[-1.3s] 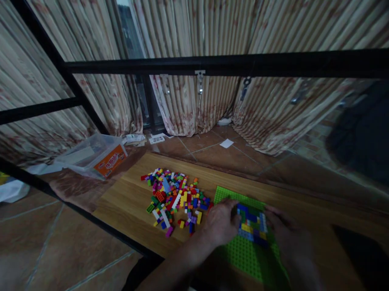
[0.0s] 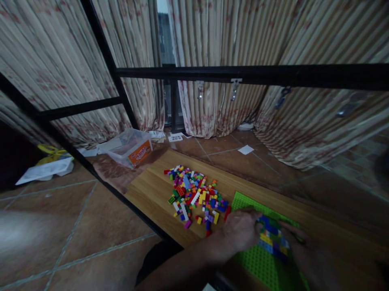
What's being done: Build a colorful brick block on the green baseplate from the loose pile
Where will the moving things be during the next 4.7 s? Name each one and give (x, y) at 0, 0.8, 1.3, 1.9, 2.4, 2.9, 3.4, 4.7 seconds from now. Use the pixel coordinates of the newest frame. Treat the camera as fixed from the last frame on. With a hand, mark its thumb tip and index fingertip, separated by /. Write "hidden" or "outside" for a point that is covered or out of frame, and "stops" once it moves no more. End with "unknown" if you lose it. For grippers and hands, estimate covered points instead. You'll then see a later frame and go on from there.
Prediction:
small lime green brick: hidden hidden hidden hidden (221, 202) (250, 216) (222, 191) (277, 229)
left hand: (262, 226)/(265, 216) (161, 175)/(165, 166) (171, 180)/(174, 177) (180, 184)/(181, 180) (223, 209)/(227, 201) (252, 226)/(253, 218) (229, 200)/(223, 192) (274, 230)/(270, 222)
right hand: (283, 227)/(279, 224) (284, 225)/(283, 224) (282, 224)/(281, 224) (282, 222)/(280, 222) (243, 213)/(238, 208) (256, 211)/(253, 209) (228, 219)/(223, 214) (277, 234)/(275, 223)

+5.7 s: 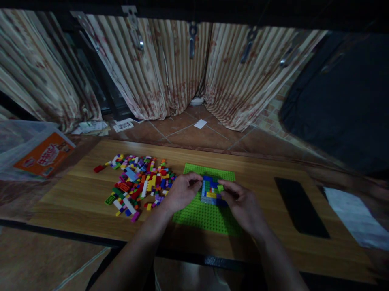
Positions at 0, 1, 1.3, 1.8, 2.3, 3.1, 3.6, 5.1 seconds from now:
small lime green brick: (221, 188) (212, 189) (213, 189) (213, 189) (213, 189) (212, 189) (211, 190) (208, 190)
right hand: (222, 191)/(217, 182) (214, 192)/(212, 186) (215, 192)/(212, 185) (215, 193)/(213, 185) (216, 193)/(214, 187) (215, 191)/(212, 186) (215, 192)/(209, 189) (211, 191)/(212, 190)

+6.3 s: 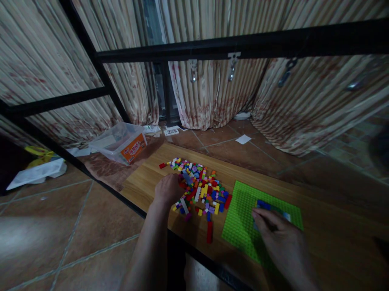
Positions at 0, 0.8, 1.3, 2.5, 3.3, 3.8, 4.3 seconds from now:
small orange brick: hidden (262, 226) (296, 222) (280, 223) stops
left hand: (182, 189)/(181, 185) (270, 230)/(266, 224) (263, 216)/(261, 211) (256, 215)/(257, 212) (256, 216)/(259, 213) (256, 217)/(257, 213) (257, 214)/(262, 211)
right hand: (254, 215)/(251, 213) (254, 233)/(249, 216) (290, 227)/(284, 217) (286, 219)/(284, 210) (280, 217)/(283, 208) (290, 216)/(287, 209) (290, 209)/(287, 205)

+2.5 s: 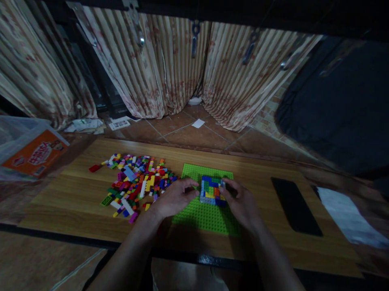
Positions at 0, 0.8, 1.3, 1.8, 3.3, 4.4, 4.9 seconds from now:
small dark blue brick: hidden hidden hidden hidden (166, 192) (220, 190) (221, 192)
left hand: (198, 193)/(201, 190) (198, 194)/(202, 190) (199, 194)/(201, 190) (198, 192)/(203, 188) (150, 159)/(149, 157) (160, 163)/(161, 159) (164, 164)/(164, 162)
right hand: (221, 188)/(221, 180) (218, 187)/(221, 178) (224, 184)/(224, 178) (221, 179)/(221, 176) (168, 196)/(164, 187) (218, 193)/(219, 189) (218, 194)/(220, 188)

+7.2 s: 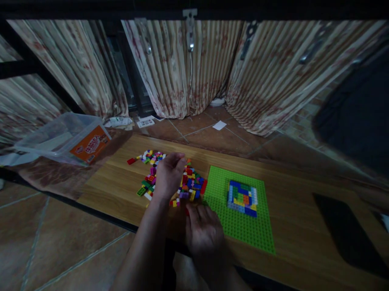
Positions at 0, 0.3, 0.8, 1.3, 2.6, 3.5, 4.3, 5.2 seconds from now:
long red brick: (187, 211) (206, 199) (235, 193) (246, 196) (250, 203) stops
left hand: (187, 160)/(186, 158) (198, 163)/(195, 160) (237, 194)/(239, 192) (235, 196)/(238, 195) (241, 201)/(245, 203) (242, 201)/(243, 206) (243, 207)/(246, 207) (241, 196)/(237, 181)
right hand: (191, 214)/(185, 205) (210, 206)/(203, 195) (238, 198)/(237, 187) (255, 201)/(250, 199) (257, 206)/(253, 206) (258, 201)/(257, 207) (257, 200)/(256, 210) (260, 206)/(255, 211)

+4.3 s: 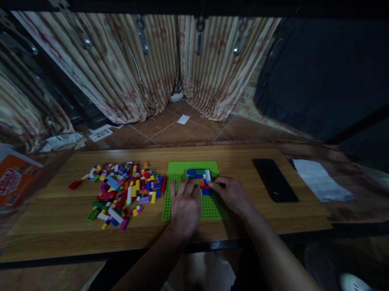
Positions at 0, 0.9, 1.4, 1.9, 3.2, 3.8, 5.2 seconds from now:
long red brick: (205, 188) (206, 187) (206, 188) (205, 188) (193, 183) (204, 179) (193, 190)
left hand: (198, 192)/(202, 191) (196, 183)/(191, 171) (196, 184)/(192, 170) (197, 184)/(193, 171) (193, 191)/(195, 168) (183, 181)/(186, 166) (188, 189)/(189, 179)
right hand: (209, 182)/(212, 190) (212, 186)/(211, 191) (212, 186)/(210, 191) (212, 186)/(212, 192) (200, 177)/(198, 179) (207, 182)/(204, 180) (197, 190)/(195, 194)

